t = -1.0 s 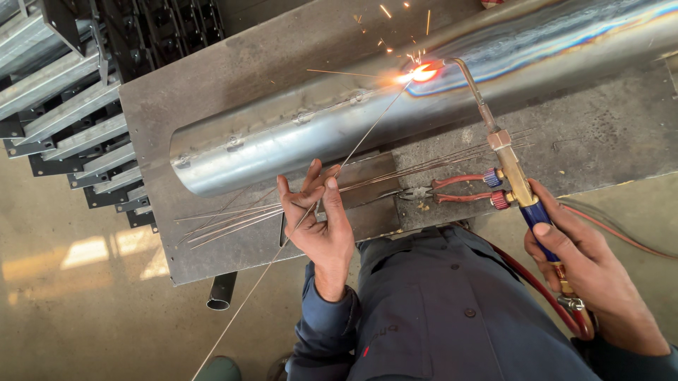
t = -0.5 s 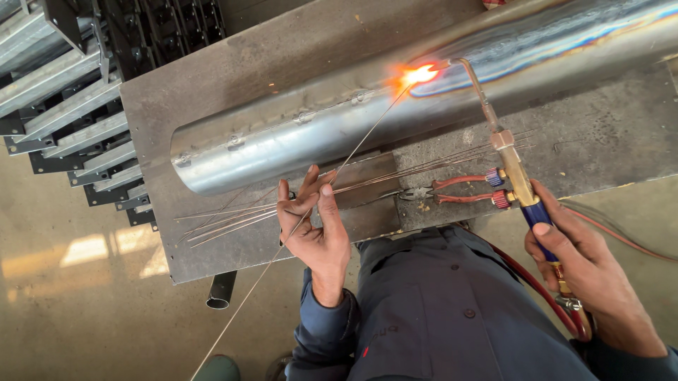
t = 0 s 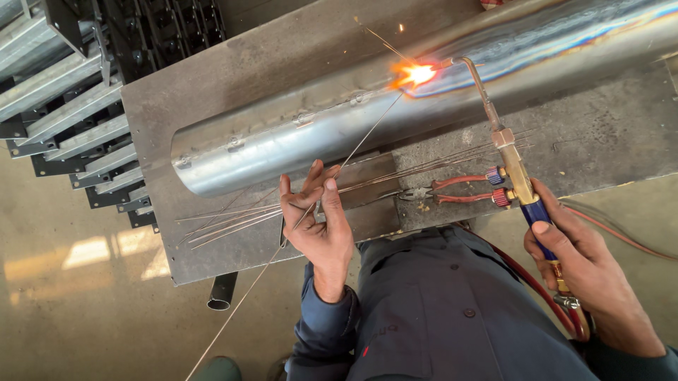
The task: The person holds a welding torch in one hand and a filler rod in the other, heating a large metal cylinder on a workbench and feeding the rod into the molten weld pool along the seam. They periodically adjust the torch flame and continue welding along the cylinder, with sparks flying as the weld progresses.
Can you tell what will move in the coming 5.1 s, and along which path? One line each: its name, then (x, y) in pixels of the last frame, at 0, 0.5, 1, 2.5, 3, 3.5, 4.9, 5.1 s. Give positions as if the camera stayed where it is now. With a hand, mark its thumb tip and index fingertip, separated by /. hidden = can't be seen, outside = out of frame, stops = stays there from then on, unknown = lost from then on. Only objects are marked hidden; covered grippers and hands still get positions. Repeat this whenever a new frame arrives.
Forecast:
left hand: (329, 183)/(321, 191) (329, 183)/(322, 189) (328, 183)/(320, 190) (328, 180)/(320, 187) (330, 179)/(321, 182) (330, 179)/(319, 183) (332, 175)/(329, 179) (331, 175)/(330, 179)

